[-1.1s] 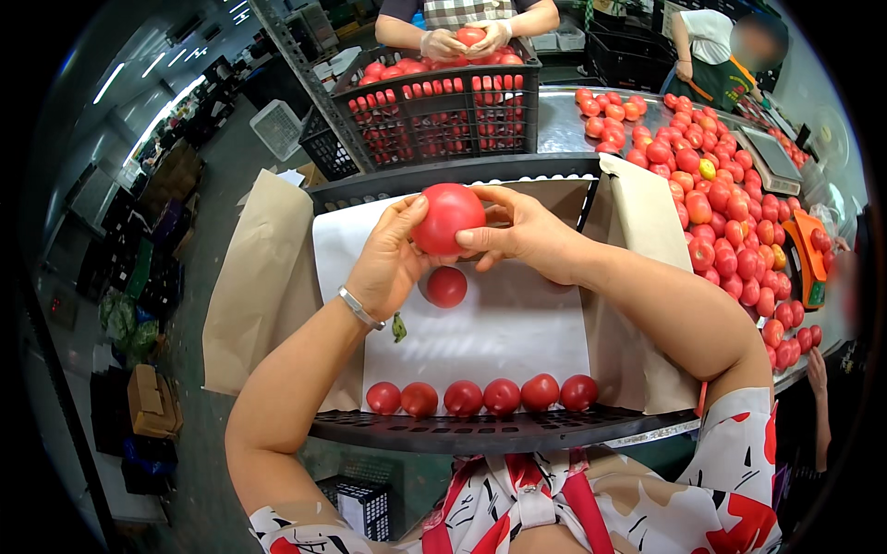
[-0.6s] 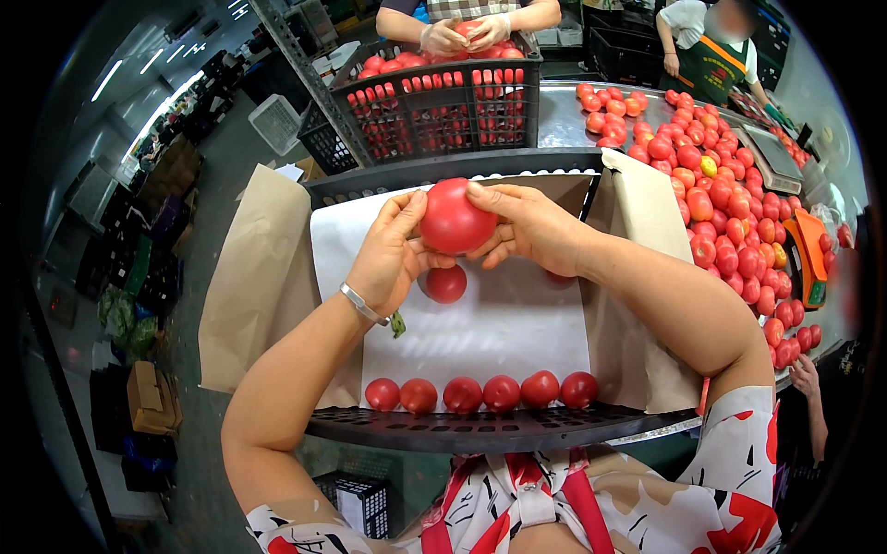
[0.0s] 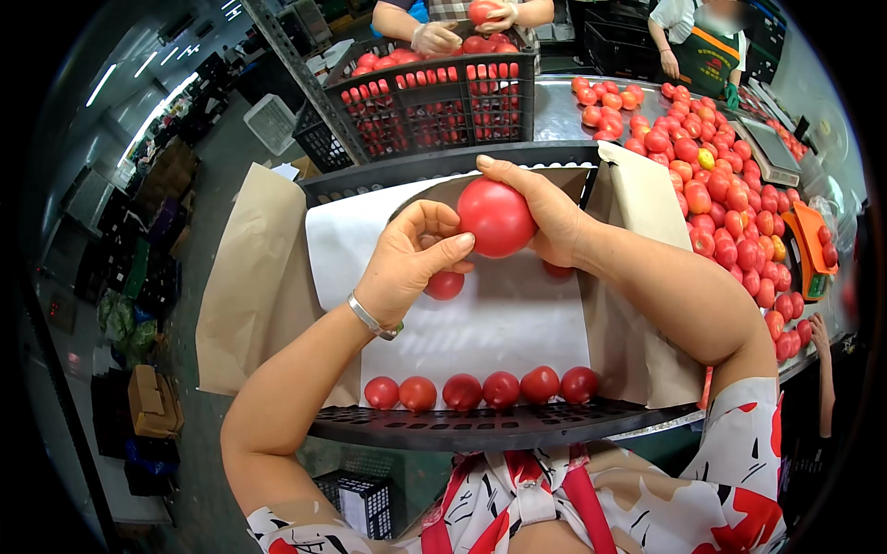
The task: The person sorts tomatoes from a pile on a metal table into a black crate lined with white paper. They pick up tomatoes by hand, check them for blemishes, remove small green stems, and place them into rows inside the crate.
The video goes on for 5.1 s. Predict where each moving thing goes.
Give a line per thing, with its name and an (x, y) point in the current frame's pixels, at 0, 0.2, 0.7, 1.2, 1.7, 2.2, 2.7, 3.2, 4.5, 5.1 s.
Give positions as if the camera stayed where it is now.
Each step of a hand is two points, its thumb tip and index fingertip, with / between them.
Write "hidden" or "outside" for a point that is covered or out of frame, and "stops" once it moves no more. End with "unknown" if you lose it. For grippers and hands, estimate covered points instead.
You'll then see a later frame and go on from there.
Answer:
large red tomato: (496, 216) (497, 215) (479, 235) (469, 248) (448, 232) (438, 224) (317, 314) (290, 506) (334, 525) (327, 540)
left hand: (467, 235)/(458, 221) (475, 236)/(462, 220) (493, 255)/(468, 213) (494, 262)/(465, 216) (426, 200)/(438, 207) (446, 203)/(432, 192) (247, 307)/(314, 263) (265, 534)/(268, 491) (311, 544)/(319, 505) outside/(313, 532)
right hand: (490, 151)/(475, 190) (494, 149)/(480, 185) (474, 174)/(470, 193) (474, 187)/(466, 188) (449, 271)/(449, 198) (448, 273)/(444, 177) (443, 298)/(428, 260) (495, 434)/(458, 398) (490, 416)/(465, 387) (494, 410)/(466, 381)

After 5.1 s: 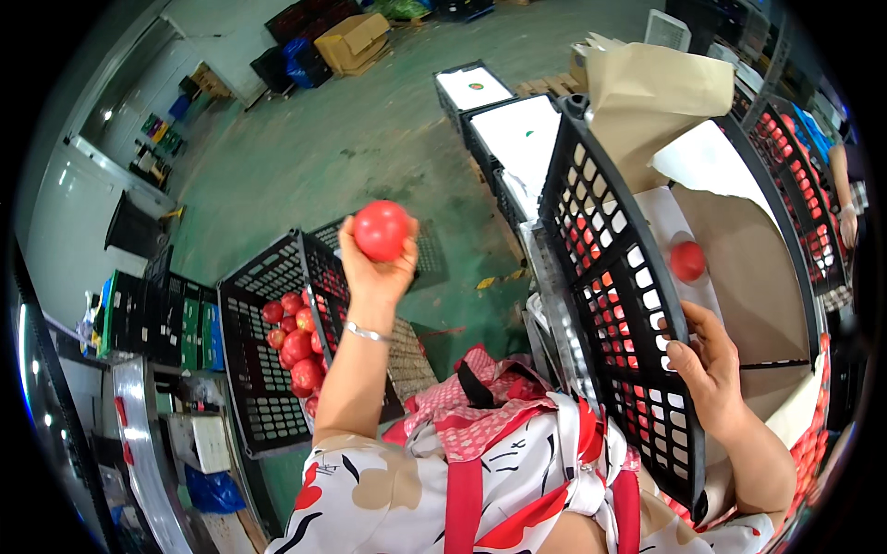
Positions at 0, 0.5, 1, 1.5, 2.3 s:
small red tomato: (586, 235) (586, 235) (586, 235) (586, 235) (575, 254)
left hand: (347, 220)/(382, 213) (271, 295)/(280, 291) (614, 83)/(635, 102) (626, 274)/(624, 270) (560, 256)/(573, 245)
right hand: (672, 343)/(674, 309) (659, 353)/(666, 308) (716, 295)/(718, 266) (706, 281)/(705, 267) (690, 299)/(688, 288)

